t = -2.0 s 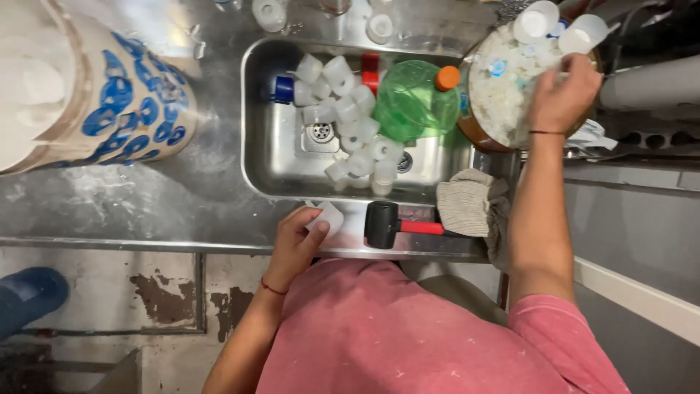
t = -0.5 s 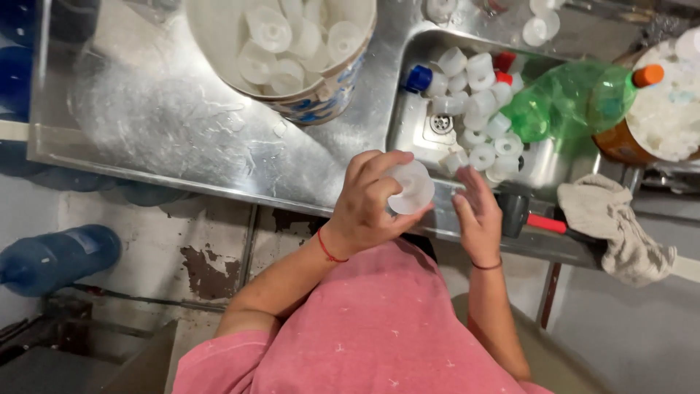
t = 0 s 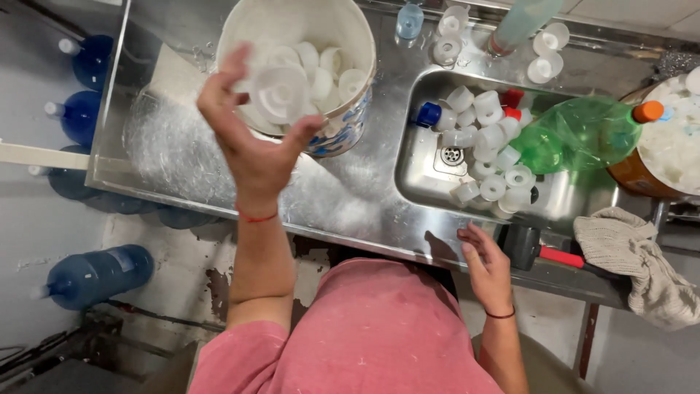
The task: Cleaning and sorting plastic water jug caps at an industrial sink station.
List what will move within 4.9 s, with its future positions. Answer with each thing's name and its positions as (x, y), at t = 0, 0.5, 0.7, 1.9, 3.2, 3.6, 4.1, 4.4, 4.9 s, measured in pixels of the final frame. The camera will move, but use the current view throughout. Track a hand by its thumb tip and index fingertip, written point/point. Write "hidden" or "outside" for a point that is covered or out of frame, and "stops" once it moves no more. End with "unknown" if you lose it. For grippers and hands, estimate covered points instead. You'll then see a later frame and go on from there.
translucent white jug cap: (280, 92) (276, 77) (276, 77) hidden hidden hidden hidden hidden hidden
translucent white jug cap: (452, 138) (452, 138) (456, 148) (492, 234) (418, 216) (407, 215) (303, 66) (327, 42) hidden
left hand: (321, 123)/(238, 73) (458, 165)/(453, 150) (447, 153)/(449, 133) (478, 225)/(494, 217) (409, 195)/(423, 212) (431, 243)/(390, 204) (366, 157)/(281, 92) (484, 163)/(484, 152) (457, 146)/(454, 147)
right hand: (465, 244)/(467, 225) (518, 261)/(520, 242) (564, 273)/(565, 255) outside (426, 218)/(425, 189) (513, 277)/(460, 273) (466, 368)/(472, 355) (485, 325)/(480, 320) (661, 324)/(618, 300)

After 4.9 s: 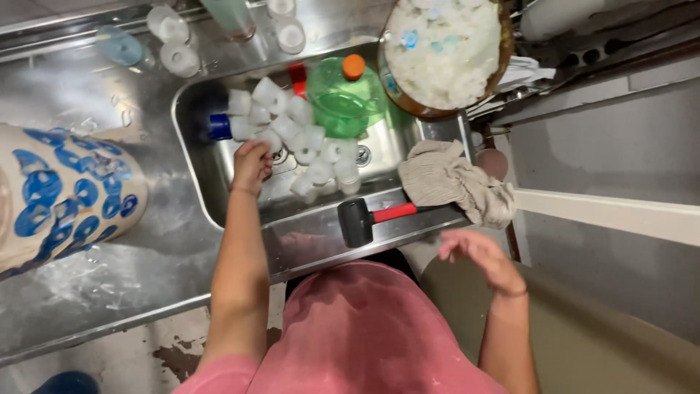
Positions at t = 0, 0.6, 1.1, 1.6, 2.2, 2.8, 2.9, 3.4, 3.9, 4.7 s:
translucent white jug cap: (266, 141) (233, 273) (259, 226) (237, 240) (171, 284) hidden hidden hidden hidden hidden
translucent white jug cap: hidden hidden hidden hidden hidden hidden hidden hidden (227, 168) (241, 212)
small white cap plug: hidden hidden (359, 183) (255, 248) hidden hidden hidden hidden hidden hidden
left hand: (268, 144)/(267, 145) (215, 288)/(227, 264) (239, 219)/(262, 214) (228, 224)/(252, 233) (132, 289)/(182, 268) outside outside (245, 125)/(256, 148) (244, 174)/(222, 177) (216, 220)/(223, 197)
right hand: (470, 245)/(443, 233) (455, 18)/(461, 15) (363, 189)/(364, 178) (239, 258)/(260, 235) (185, 284)/(171, 260) (291, 265)/(288, 254) (297, 265)/(293, 254) (380, 245)/(374, 232) (456, 86)/(454, 77) (391, 138)/(388, 125)

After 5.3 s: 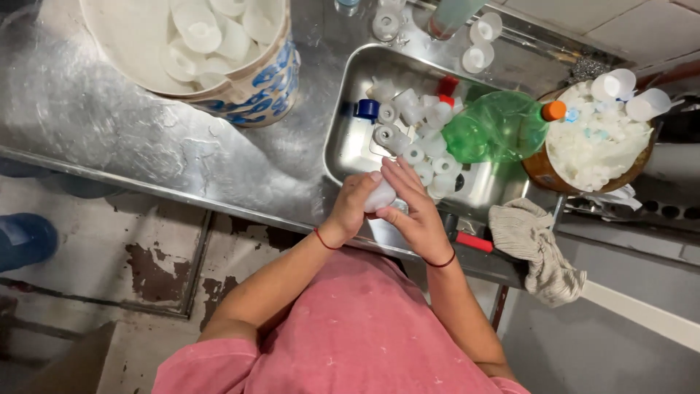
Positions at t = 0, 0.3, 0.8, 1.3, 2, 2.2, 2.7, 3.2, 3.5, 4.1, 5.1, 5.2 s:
translucent white jug cap: (378, 195) (341, 190) (162, 48) hidden hidden hidden hidden hidden hidden hidden hidden hidden
translucent white jug cap: hidden hidden hidden hidden hidden (391, 117) (388, 189) (426, 186) (424, 200) (346, 192) hidden hidden
small white cap plug: hidden hidden hidden hidden hidden hidden hidden (493, 207) (446, 213) hidden hidden hidden
left hand: (378, 174)/(382, 194) (344, 177)/(353, 190) (206, 71)/(115, 18) (163, 139)/(182, 117) (373, 127)/(375, 128) (387, 128)/(386, 129) (386, 196)/(379, 199) (417, 177)/(429, 188) (413, 184)/(423, 203) (342, 178)/(349, 199) (347, 175)/(348, 173) (374, 167)/(376, 161)
right hand: (376, 210)/(384, 170) (329, 198)/(336, 173) (362, 220)/(363, 203) (383, 228)/(384, 215) (480, 274)/(478, 262) (529, 246)/(528, 236) (578, 132)/(587, 124) (494, 211)/(506, 202) (427, 212)/(450, 198) (340, 195)/(344, 178) (404, 244)/(399, 235) (418, 246)/(414, 237)

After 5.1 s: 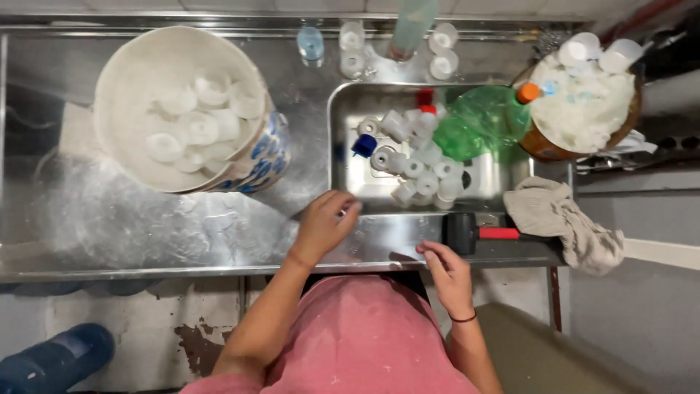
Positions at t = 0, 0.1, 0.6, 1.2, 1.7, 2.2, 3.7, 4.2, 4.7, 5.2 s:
translucent white jug cap: hidden hidden hidden (394, 197) (402, 210) (366, 220) (330, 226) (217, 153) hidden hidden
left hand: (356, 205)/(356, 203) (379, 189)/(379, 183) (391, 119)/(399, 106) (403, 199)/(395, 189) (415, 215)/(405, 205) (350, 215)/(373, 225) (331, 215)/(346, 234) (248, 154)/(188, 129) (375, 169)/(376, 167) (377, 163)/(372, 163)
right hand: (429, 253)/(422, 246) (442, 252)/(437, 244) (538, 253)/(530, 246) (577, 92)/(592, 90) (585, 84)/(596, 81) (580, 88)/(584, 82) (333, 233)/(321, 213) (409, 249)/(402, 231) (483, 277)/(478, 272) (576, 222)/(569, 220)

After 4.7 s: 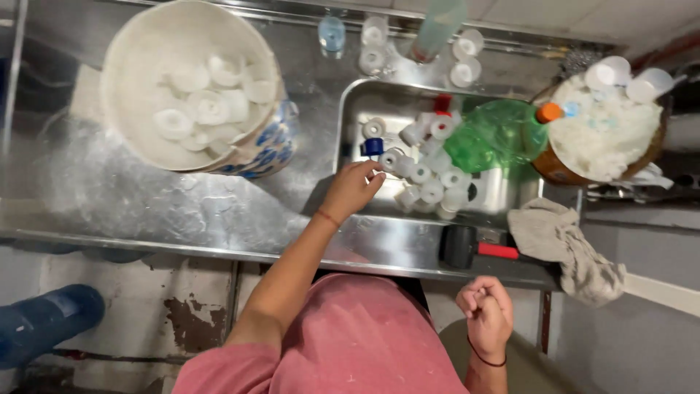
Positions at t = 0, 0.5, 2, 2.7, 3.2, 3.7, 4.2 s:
translucent white jug cap: hidden (392, 155) (419, 214) (304, 238) (156, 105) hidden hidden
left hand: (381, 176)/(382, 174) (384, 167)/(380, 166) (405, 200)/(411, 212) (331, 206)/(345, 225) (87, 141)/(2, 41) (383, 199)/(382, 195) (437, 171)/(418, 162)
right hand: (476, 299)/(472, 293) (579, 255)/(571, 252) (416, 233)/(429, 226) (319, 239)/(326, 214) (375, 264)/(370, 249) (432, 268)/(421, 260) (524, 271)/(505, 268)

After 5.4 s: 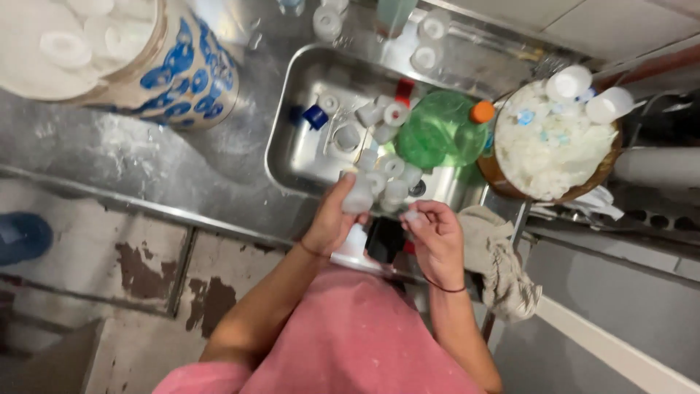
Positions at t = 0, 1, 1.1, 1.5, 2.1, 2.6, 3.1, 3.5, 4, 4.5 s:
translucent white jug cap: (358, 195) (238, 196) (231, 187) (42, 96) hidden hidden hidden hidden hidden hidden
translucent white jug cap: hidden hidden hidden hidden hidden hidden (347, 175) (343, 210) (339, 210) (307, 199)
small white cap plug: hidden hidden hidden hidden hidden hidden hidden hidden (562, 168) (314, 217)
left hand: (351, 171)/(364, 186) (242, 183)/(267, 196) (232, 174)/(257, 188) (90, 118)/(14, 63) (285, 168)/(287, 153) (363, 160)/(361, 163) (341, 182)/(344, 189) (339, 201)/(347, 218) (331, 198)/(347, 204) (316, 174)/(325, 195)
right hand: (413, 219)/(419, 208) (233, 203)/(220, 180) (231, 192)/(212, 170) (298, 232)/(307, 212) (351, 265)/(335, 261) (435, 295)/(424, 294) (577, 134)/(586, 116) (566, 126)/(570, 114) (555, 174)/(565, 159) (303, 215)/(323, 208)

